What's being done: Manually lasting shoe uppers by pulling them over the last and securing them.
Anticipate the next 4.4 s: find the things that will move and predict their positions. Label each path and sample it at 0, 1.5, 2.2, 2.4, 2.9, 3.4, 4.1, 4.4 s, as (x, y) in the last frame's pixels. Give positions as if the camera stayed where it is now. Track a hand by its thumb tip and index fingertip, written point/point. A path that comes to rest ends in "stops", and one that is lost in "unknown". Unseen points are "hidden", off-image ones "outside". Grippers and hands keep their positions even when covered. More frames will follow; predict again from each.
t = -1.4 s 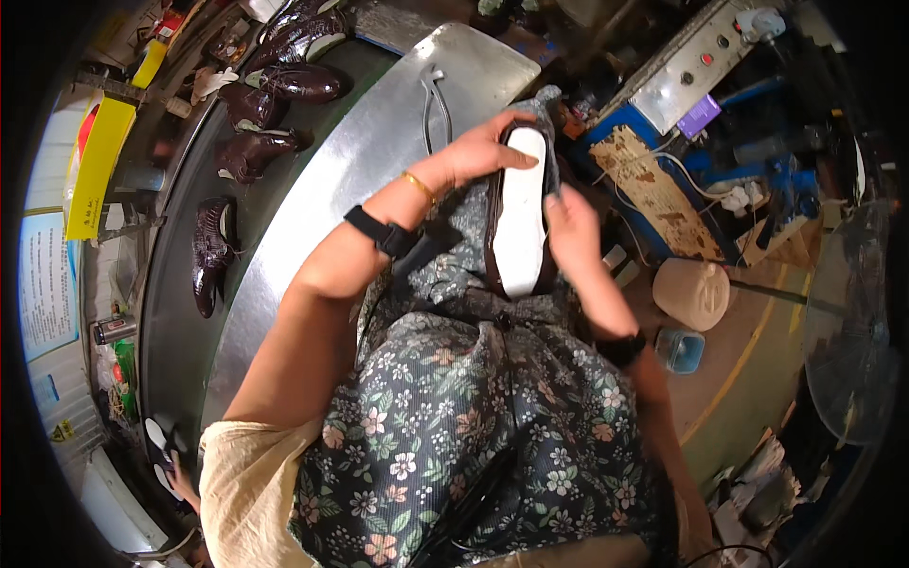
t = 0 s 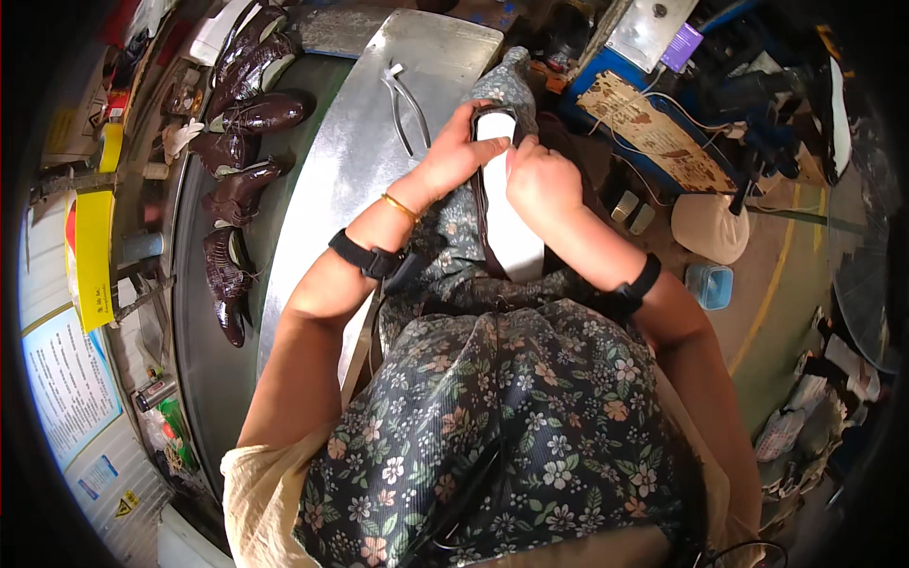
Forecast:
dark brown leather shoe on a last with white insole: (507, 199) (494, 258) (502, 257) (508, 257) (513, 253) (505, 246) (523, 254) (519, 257)
metal lasting pliers: (405, 108) (407, 88) (589, 231) (582, 249) (567, 240) (553, 238) (585, 288) (576, 251)
left hand: (504, 147)/(494, 108) (497, 232)/(461, 240) (487, 228)/(468, 218) (513, 224)/(491, 226) (521, 271)/(505, 222) (499, 240)/(497, 212) (551, 254)/(533, 212) (537, 271)/(518, 213)
right hand: (520, 164)/(528, 163) (421, 116)/(425, 115) (585, 270)/(596, 274) (592, 292)/(591, 282) (585, 272)/(588, 281) (557, 271)/(567, 259) (606, 331)/(604, 308) (569, 281)/(576, 271)

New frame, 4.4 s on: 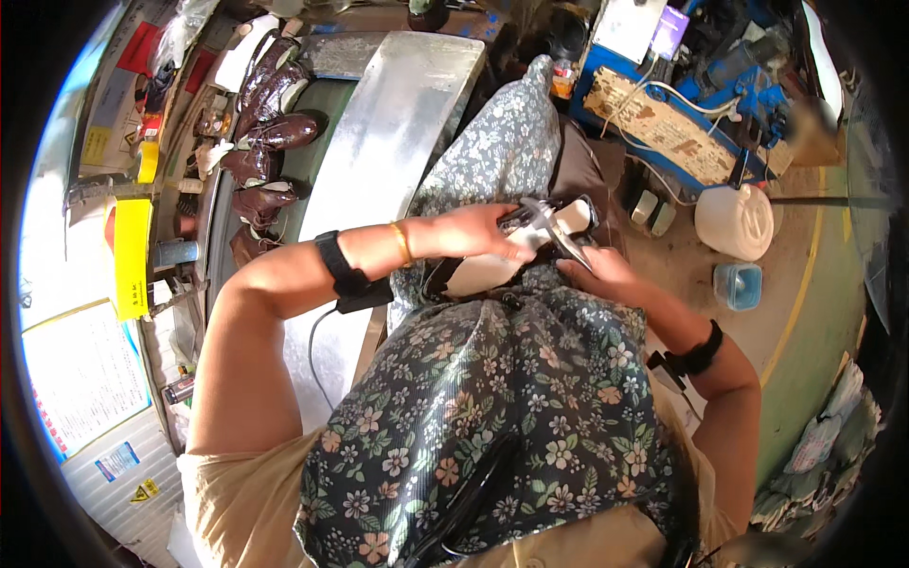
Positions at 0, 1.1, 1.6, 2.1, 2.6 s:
dark brown leather shoe on a last with white insole: (511, 250) (456, 241) (471, 241) (363, 170) (374, 175)
metal lasting pliers: (564, 240) (484, 179) (502, 189) (411, 78) hidden
left hand: (525, 261)/(512, 209) (442, 265)/(454, 204) (460, 268)/(469, 211) (394, 242)/(383, 196) (410, 277)/(415, 250)
right hand: (558, 269)/(570, 262) (480, 206)/(503, 225) (498, 218)/(532, 239) (410, 106)/(426, 99) (759, 3)/outside

